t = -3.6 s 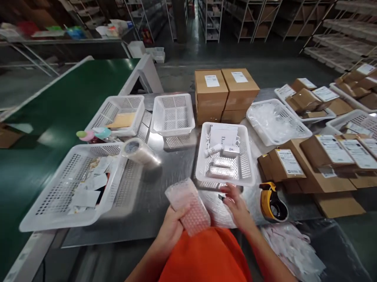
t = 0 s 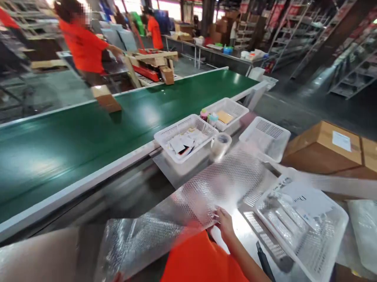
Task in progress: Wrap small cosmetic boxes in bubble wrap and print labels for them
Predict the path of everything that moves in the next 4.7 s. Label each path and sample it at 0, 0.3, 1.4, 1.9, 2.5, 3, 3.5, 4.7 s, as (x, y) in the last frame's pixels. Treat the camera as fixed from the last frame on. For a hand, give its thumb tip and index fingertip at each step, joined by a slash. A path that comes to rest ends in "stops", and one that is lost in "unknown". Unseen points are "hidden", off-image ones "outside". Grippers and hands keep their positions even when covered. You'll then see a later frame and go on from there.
long bubble wrap sheet: (197, 204) (192, 200) (203, 183) (207, 187) stops
small pink cosmetic box: (309, 220) (309, 220) (309, 220) (305, 223) (365, 225) (252, 176) (232, 176) (227, 177)
right hand: (217, 204)/(216, 208) (197, 209)/(198, 214) (273, 209)/(268, 206) (311, 236)/(305, 224) (360, 229)/(362, 221) (248, 175)/(254, 173) (228, 180)/(236, 174) (230, 185)/(225, 171)

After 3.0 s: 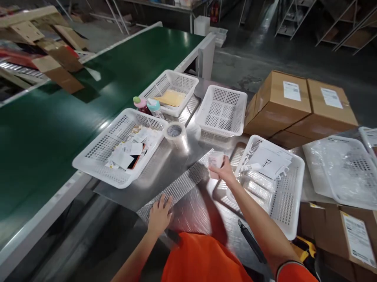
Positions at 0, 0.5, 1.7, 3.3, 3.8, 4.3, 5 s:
long bubble wrap sheet: (178, 186) (178, 186) (178, 186) (174, 194) (172, 198) stops
small pink cosmetic box: (216, 163) (200, 165) (195, 169) (199, 170) (193, 172) (195, 170) (198, 172)
left hand: (167, 211)/(170, 198) (166, 212)/(170, 197) (166, 211)/(170, 197) (198, 177)/(189, 166) unknown
right hand: (210, 165)/(218, 157) (197, 171)/(204, 161) (200, 176)/(191, 163) (218, 156)/(219, 156) (200, 169)/(198, 171) (200, 170)/(199, 171) (222, 155)/(218, 156)

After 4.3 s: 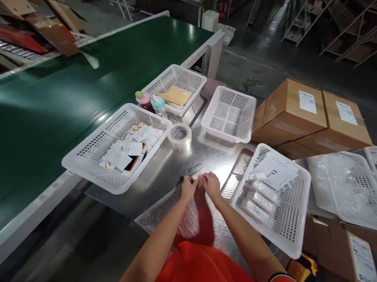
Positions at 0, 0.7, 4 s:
long bubble wrap sheet: (170, 205) (172, 203) (153, 219)
small pink cosmetic box: (198, 177) (201, 179) (179, 188)
left hand: (196, 180)/(193, 177) (197, 189)/(194, 176) (181, 182)/(179, 189)
right hand: (204, 177)/(202, 178) (227, 162)/(222, 162) (181, 189)/(183, 185)

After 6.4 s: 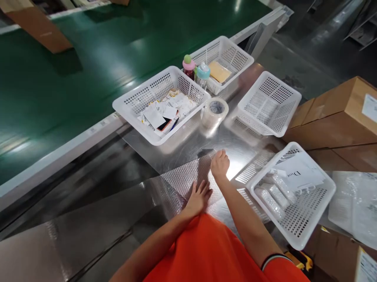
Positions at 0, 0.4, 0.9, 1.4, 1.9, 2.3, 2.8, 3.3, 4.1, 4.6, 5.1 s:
small pink cosmetic box: (216, 158) (206, 161) (207, 160) (213, 157) stops
black utility knife: (251, 227) (251, 227) (251, 227) (251, 227) (254, 232) (255, 232) (233, 208) (231, 205) (214, 180) (199, 176) (245, 167)
left hand: (208, 201)/(213, 191) (207, 206)/(213, 194) (210, 217)/(215, 200) (209, 218)/(215, 200) (200, 191)/(202, 182) (196, 179)/(198, 165) (196, 183)/(200, 166) (196, 183)/(199, 166) (187, 184)/(180, 168) stops
right hand: (216, 157)/(217, 152) (200, 167)/(204, 158) (201, 165)/(208, 155) (210, 168)/(219, 158) (251, 238)/(255, 233) (251, 236)/(250, 229) (232, 210)/(229, 206) (229, 207)/(228, 204) (207, 183)/(211, 180) (194, 180)/(199, 177) (242, 167)/(244, 168)

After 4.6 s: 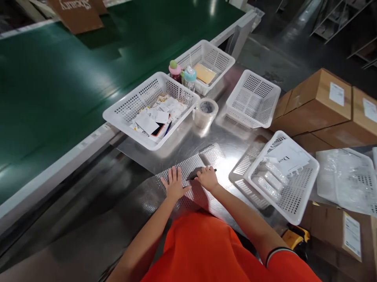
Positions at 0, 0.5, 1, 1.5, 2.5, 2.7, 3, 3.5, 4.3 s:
small pink cosmetic box: (210, 154) (210, 154) (210, 154) (210, 154) (211, 156) (210, 155) (211, 156) (207, 159) (201, 163)
black utility knife: (200, 174) (242, 159) (241, 200) (258, 216) stops
left hand: (189, 184)/(179, 168) (190, 185)/(179, 168) (203, 190)/(204, 177) (212, 198)/(215, 184) (191, 183)/(189, 171) (190, 183)/(189, 171) (196, 197)/(201, 187) (195, 198)/(199, 186) (193, 193)/(192, 180)
right hand: (196, 178)/(200, 175) (239, 160)/(241, 160) (243, 201)/(240, 200) (236, 197)/(238, 190) (215, 156)/(221, 153) (215, 156)/(221, 152) (216, 156)/(221, 151) (209, 160)/(213, 151) (200, 164)/(201, 154)

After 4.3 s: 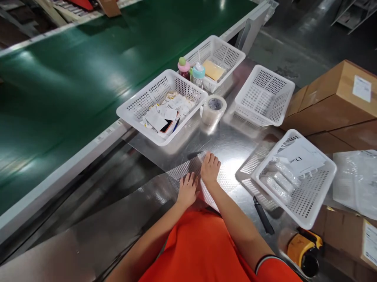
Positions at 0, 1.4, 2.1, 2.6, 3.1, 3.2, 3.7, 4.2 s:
long bubble wrap sheet: (187, 176) (199, 177) stops
small pink cosmetic box: (206, 161) (217, 154) stops
black utility knife: (263, 215) (263, 215) (264, 212) (210, 172) (214, 177) (214, 178) (206, 168) (199, 165)
left hand: (198, 190)/(197, 177) (195, 188)/(197, 178) (192, 172)/(192, 168) (191, 171)/(191, 168) (195, 186)/(198, 177) (196, 183)/(199, 172) (195, 178)/(198, 164) (192, 175)/(196, 163)
right hand: (206, 162)/(207, 151) (233, 162)/(235, 157) (263, 217)/(263, 213) (212, 177)/(210, 175) (217, 181)/(214, 179) (215, 182)/(214, 180) (207, 172)/(207, 171) (202, 169)/(202, 169)

